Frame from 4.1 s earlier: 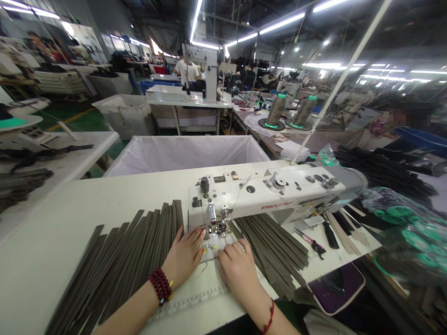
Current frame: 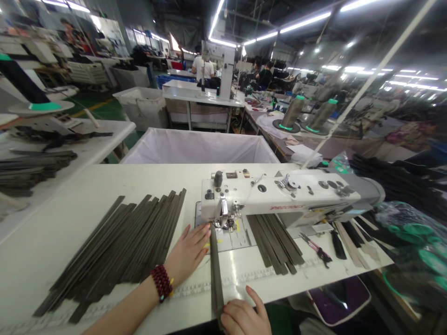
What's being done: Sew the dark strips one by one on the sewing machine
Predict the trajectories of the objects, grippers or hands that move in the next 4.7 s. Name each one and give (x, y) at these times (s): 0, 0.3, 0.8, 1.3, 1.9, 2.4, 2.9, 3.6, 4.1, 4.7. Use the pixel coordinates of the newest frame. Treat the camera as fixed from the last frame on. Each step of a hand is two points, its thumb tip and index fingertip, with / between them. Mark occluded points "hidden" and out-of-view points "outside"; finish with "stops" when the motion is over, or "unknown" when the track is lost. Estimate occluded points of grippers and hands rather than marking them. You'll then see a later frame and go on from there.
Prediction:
dark olive fabric strip: (217, 273) (218, 269) (218, 253) (214, 240) (212, 235) hidden hidden (211, 278) (216, 271) (217, 258)
left hand: (205, 246)/(212, 233) (205, 246)/(212, 232) (206, 244)/(212, 230) (205, 244)/(211, 230) (207, 243)/(212, 230) (204, 229)/(212, 221) unknown
right hand: (227, 314)/(220, 318) (238, 307)/(230, 310) (235, 273)/(229, 273) (222, 254)/(221, 256) (216, 236)/(217, 240) (221, 267)/(218, 263) (227, 282)/(219, 275) (212, 319)/(207, 314) (230, 306)/(218, 300) (232, 289)/(224, 288)

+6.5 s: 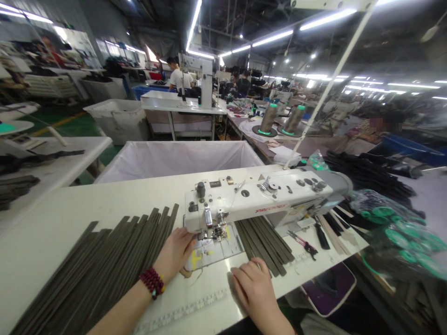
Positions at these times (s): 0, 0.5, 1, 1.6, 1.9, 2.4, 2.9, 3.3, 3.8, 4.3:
dark olive fabric strip: hidden hidden (163, 263) outside outside outside outside outside outside outside
pink and black thread snips: (305, 246) (303, 244) (304, 267) outside outside outside outside outside outside outside
left hand: (194, 239)/(199, 236) (193, 217)/(189, 218) (167, 257)/(169, 252) outside outside outside outside outside outside outside
right hand: (237, 273)/(232, 273) (311, 249)/(308, 241) (309, 275)/(303, 263) outside outside outside outside outside outside outside

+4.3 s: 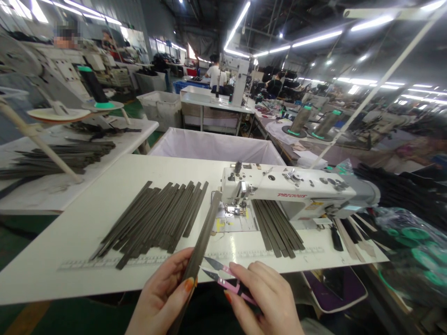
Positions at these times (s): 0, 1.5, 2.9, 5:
dark olive fabric strip: (198, 254) (209, 280) hidden hidden
pink and black thread snips: (229, 280) (281, 292) (313, 232) (313, 232)
dark olive fabric strip: hidden hidden (261, 226) (228, 247)
left hand: (195, 272)/(193, 250) (202, 304)/(205, 273) (225, 249)/(233, 239) (218, 225)/(225, 216)
right hand: (233, 290)/(232, 268) (285, 300)/(282, 279) (273, 249)/(271, 250) (239, 273)/(229, 263)

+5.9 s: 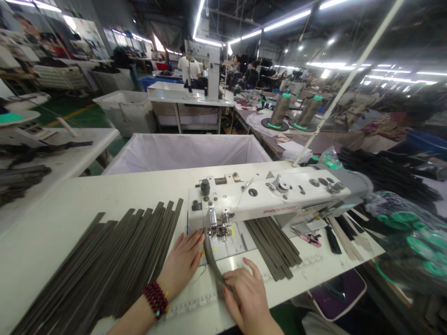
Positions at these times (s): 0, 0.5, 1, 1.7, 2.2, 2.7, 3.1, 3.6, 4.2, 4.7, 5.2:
dark olive fabric strip: (213, 263) (209, 246) (207, 241) (171, 226) (141, 214) (211, 310) (211, 290) (210, 290) (211, 265) (208, 248) (205, 241)
right hand: (231, 286)/(226, 288) (219, 263)/(216, 264) (211, 246)/(212, 250) (221, 288)/(216, 284) (223, 294)/(213, 291) outside (211, 319)/(209, 322) (233, 321)/(223, 323) (221, 283)/(216, 283) (216, 257)/(214, 263) (213, 241)/(210, 243)

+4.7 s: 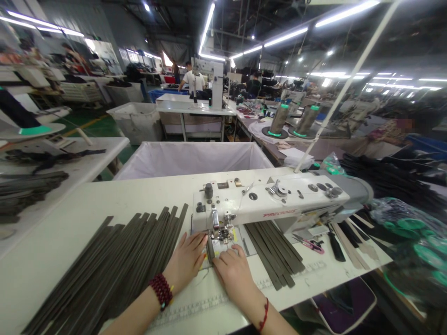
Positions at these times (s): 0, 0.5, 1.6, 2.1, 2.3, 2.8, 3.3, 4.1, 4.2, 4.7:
dark olive fabric strip: (210, 248) (208, 243) (173, 237) stops
dark olive fabric strip: hidden hidden (254, 275) (215, 296) (214, 293) (215, 288) (215, 278) (211, 255) (211, 253) (209, 248)
left hand: (203, 252)/(210, 239) (202, 252)/(208, 241) (179, 269)/(188, 254) (203, 270)/(211, 253) (203, 262)/(211, 248) (204, 261)/(209, 244) (205, 259)/(209, 242) (205, 257)/(209, 240) stops
right hand: (218, 261)/(216, 266) (215, 245)/(213, 247) (273, 310)/(268, 302) unknown

